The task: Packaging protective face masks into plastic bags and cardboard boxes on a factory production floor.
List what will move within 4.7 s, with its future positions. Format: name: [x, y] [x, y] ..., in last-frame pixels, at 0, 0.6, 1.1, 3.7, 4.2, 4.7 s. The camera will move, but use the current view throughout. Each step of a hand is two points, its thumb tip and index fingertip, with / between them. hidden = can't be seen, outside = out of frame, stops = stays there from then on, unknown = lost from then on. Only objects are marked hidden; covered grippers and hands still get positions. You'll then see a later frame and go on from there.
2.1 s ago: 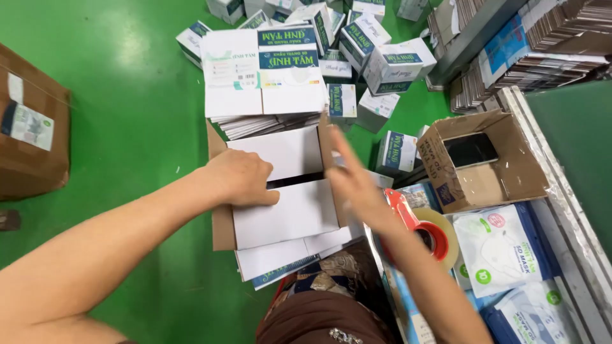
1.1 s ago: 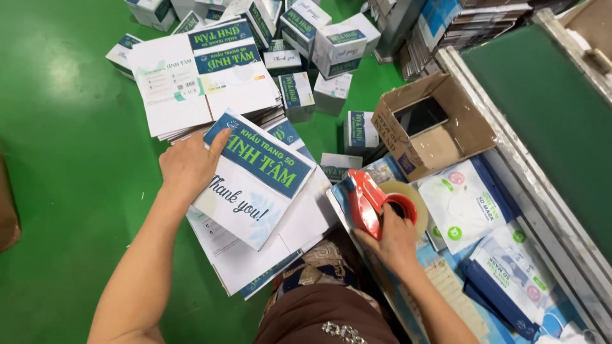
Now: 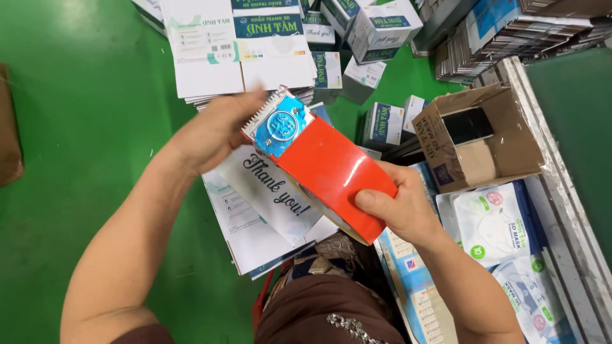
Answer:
red tape dispenser: [320, 167] [332, 173] [305, 159] [405, 217] stops
left hand: [249, 87]/[274, 118] [267, 104]/[277, 117] [228, 84]/[227, 91] unknown
right hand: [361, 198]/[348, 178] [364, 201]/[351, 173] [327, 171]/[333, 120] [438, 241]/[469, 219] outside outside

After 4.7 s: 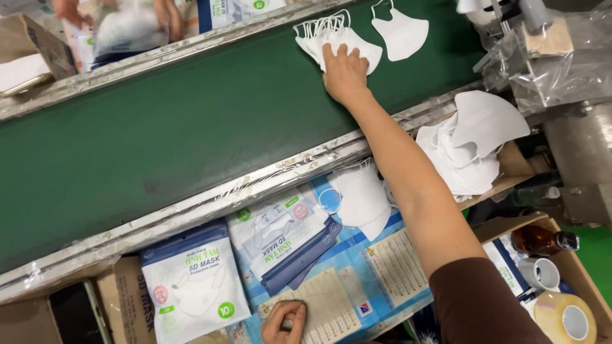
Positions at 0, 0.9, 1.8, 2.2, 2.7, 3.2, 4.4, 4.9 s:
stack of white masks: [339, 46] outside outside [340, 278] [332, 292] [351, 298] hidden hidden
plastic mask pouch: [285, 237] [285, 237] [285, 237] [259, 251] [270, 259] [271, 291] outside outside
left hand: [301, 306]/[298, 305] outside/[292, 338] outside/[326, 338] [274, 284]/[273, 275] [289, 288]/[288, 284] [316, 320]/[309, 319] outside outside/[307, 326]
right hand: [327, 77]/[328, 48] outside/[310, 310] outside/[313, 299] [331, 285]/[323, 272] [318, 298]/[310, 283] [328, 315]/[323, 305] outside [322, 338]/[314, 331]

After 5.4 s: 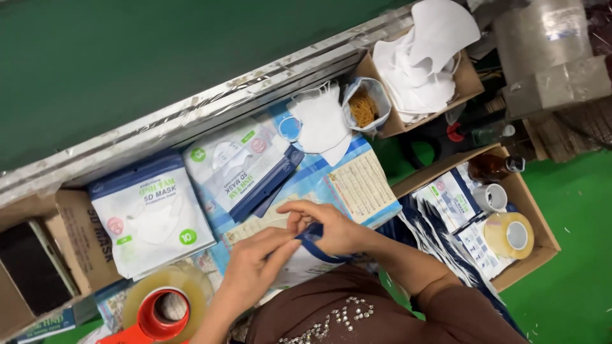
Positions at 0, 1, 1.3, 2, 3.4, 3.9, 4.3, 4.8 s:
plastic mask pouch: [308, 256] [301, 243] [282, 229] [128, 226] [130, 232] stops
left hand: [295, 248]/[293, 241] [286, 237]/[277, 222] [262, 242]/[241, 213] [137, 230]/[98, 214] [282, 207]/[250, 181] [283, 206]/[264, 181] [282, 204]/[263, 180] [283, 200]/[264, 177]
right hand: [298, 246]/[282, 210] [339, 199]/[335, 194] [340, 195]/[333, 188] [295, 233]/[290, 227] [242, 58]/[257, 26] [242, 58]/[255, 26] [242, 62]/[252, 28] [253, 16]/outside

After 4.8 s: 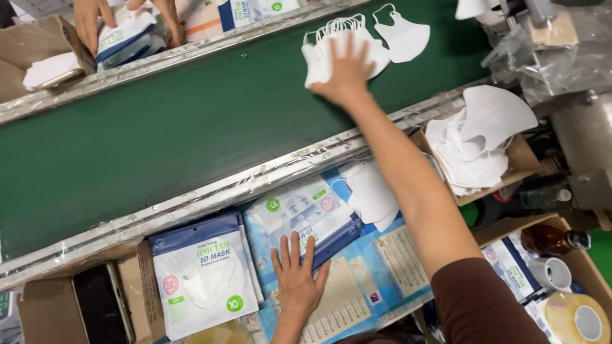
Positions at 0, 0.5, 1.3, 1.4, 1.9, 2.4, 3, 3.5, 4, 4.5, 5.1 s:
stack of white masks: [344, 55] [312, 105] [310, 316] [316, 327] [335, 334] [338, 309] [342, 276] [345, 273] [358, 271] [397, 313] hidden
plastic mask pouch: [306, 218] [306, 218] [306, 218] [306, 218] [306, 218] [306, 218] [272, 234] [269, 229] [296, 229] [309, 263] [346, 308]
left hand: [327, 263]/[310, 238] [321, 265]/[299, 237] [318, 341]/[311, 323] outside/[315, 330] outside/[326, 323] [294, 323]/[299, 308] [266, 261]/[267, 259] [270, 250]/[269, 247] [311, 265]/[306, 260] [346, 309]/[330, 297] outside/[377, 325]
right hand: [313, 92]/[329, 42] [338, 122]/[334, 105] [332, 335]/[324, 292] [335, 335]/[326, 288] [346, 340]/[338, 300] [340, 318]/[334, 302] [330, 291]/[323, 274] [331, 291]/[326, 284] [339, 281]/[336, 267] [352, 309]/[350, 286] [364, 297]/[350, 294]

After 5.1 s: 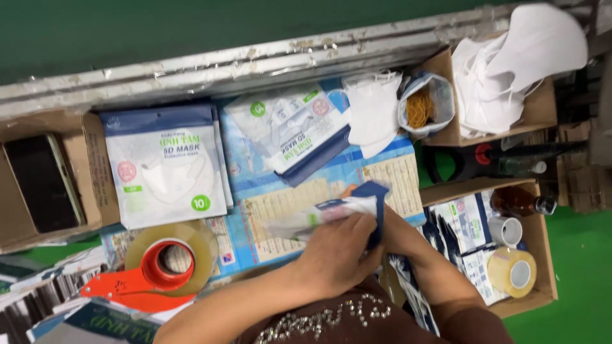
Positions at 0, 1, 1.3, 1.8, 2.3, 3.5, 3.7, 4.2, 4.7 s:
plastic mask pouch: [335, 212] [349, 236] [337, 240] [336, 238] [217, 175] [160, 159] stops
stack of white masks: hidden hidden hidden hidden outside [313, 192] [329, 195] [323, 218] [387, 174]
left hand: [376, 251]/[371, 223] [352, 242]/[351, 231] [346, 244]/[354, 230] [334, 227]/[330, 221] [213, 173]/[176, 144] [310, 202]/[305, 166] [299, 214]/[297, 164] [316, 228]/[315, 202] [307, 176]/[311, 159]
right hand: [356, 204]/[342, 200] [355, 237]/[354, 225] [343, 244]/[345, 227] [352, 246]/[354, 237] [321, 178]/[319, 166] [322, 208]/[321, 160] [354, 208]/[350, 176] [338, 204]/[334, 190] [352, 192]/[347, 178]

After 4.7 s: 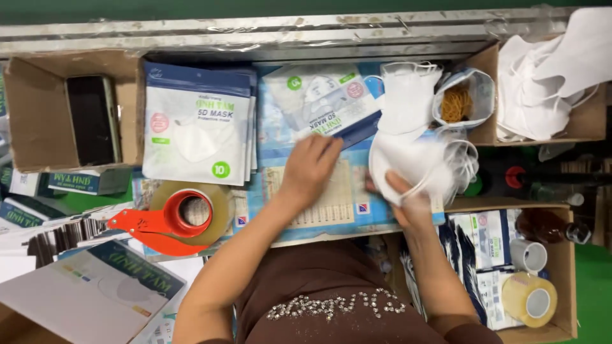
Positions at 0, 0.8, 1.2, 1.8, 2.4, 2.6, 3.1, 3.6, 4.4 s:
stack of white masks: [416, 167] [381, 134] [396, 164] hidden hidden hidden hidden hidden hidden
plastic mask pouch: [330, 110] [330, 101] [327, 140] [351, 201] [362, 225] [361, 214] [291, 171] [208, 114] [218, 129]
stack of white masks: hidden hidden hidden hidden hidden hidden outside outside [346, 174]
left hand: [333, 159]/[340, 142] [340, 145]/[335, 142] [356, 180]/[354, 176] [385, 233]/[386, 215] [374, 214]/[362, 207] [370, 201]/[362, 193] [276, 154]/[245, 127] [199, 114]/[161, 96] [332, 199]/[334, 163]
right hand: [375, 182]/[372, 168] [358, 151]/[361, 134] [364, 174]/[360, 163] [372, 214]/[371, 204] [390, 204]/[394, 196] [396, 210]/[398, 198] [365, 167]/[359, 158] outside [343, 205]/[345, 170]

